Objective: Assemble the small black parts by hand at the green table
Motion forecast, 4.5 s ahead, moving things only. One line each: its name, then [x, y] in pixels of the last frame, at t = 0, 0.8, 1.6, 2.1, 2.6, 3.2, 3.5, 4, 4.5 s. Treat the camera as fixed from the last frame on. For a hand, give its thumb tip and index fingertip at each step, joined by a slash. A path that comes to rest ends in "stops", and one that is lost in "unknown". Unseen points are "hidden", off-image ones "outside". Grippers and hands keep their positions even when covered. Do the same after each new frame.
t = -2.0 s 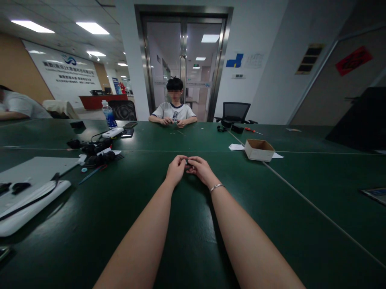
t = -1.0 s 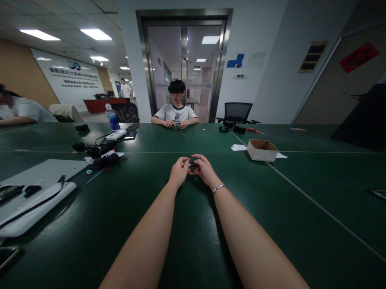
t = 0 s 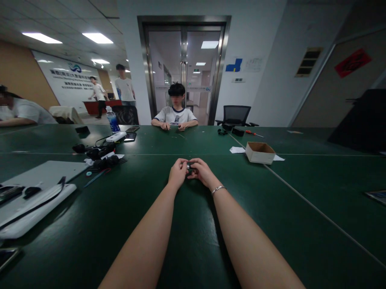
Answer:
left hand: [185, 163]/[187, 163] [186, 164]/[188, 163] [186, 164]/[189, 163] [187, 164]/[189, 163] [187, 163]/[189, 165] [190, 164]/[190, 167] stops

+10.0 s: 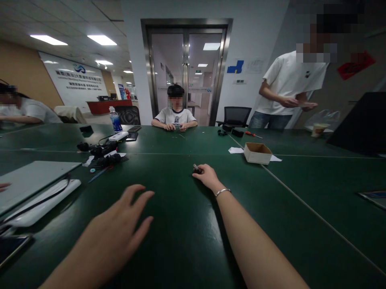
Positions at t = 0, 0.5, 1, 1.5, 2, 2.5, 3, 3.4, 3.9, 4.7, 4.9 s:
left hand: [147, 212]/[147, 192] [195, 166]/[197, 164] [192, 169]/[195, 168] [191, 170]/[193, 168] [193, 171]/[192, 169] [192, 169]/[191, 170] [191, 167]/[191, 170] [191, 168]/[191, 169] [191, 166]/[192, 166] [190, 162]/[190, 173] [190, 161]/[190, 173]
right hand: [193, 175]/[194, 171] [191, 175]/[194, 173] [191, 173]/[191, 170] [195, 168]/[194, 165] [197, 168]/[196, 164] stops

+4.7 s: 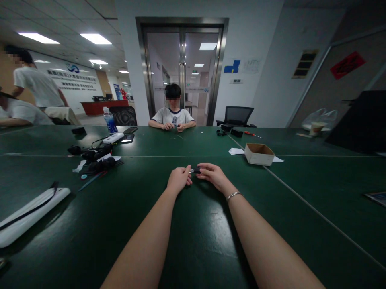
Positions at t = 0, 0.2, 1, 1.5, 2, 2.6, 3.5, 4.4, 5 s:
left hand: [190, 165]/[190, 177] [191, 164]/[190, 177] [191, 170]/[191, 169] [192, 167]/[193, 169] [188, 166]/[190, 165] stops

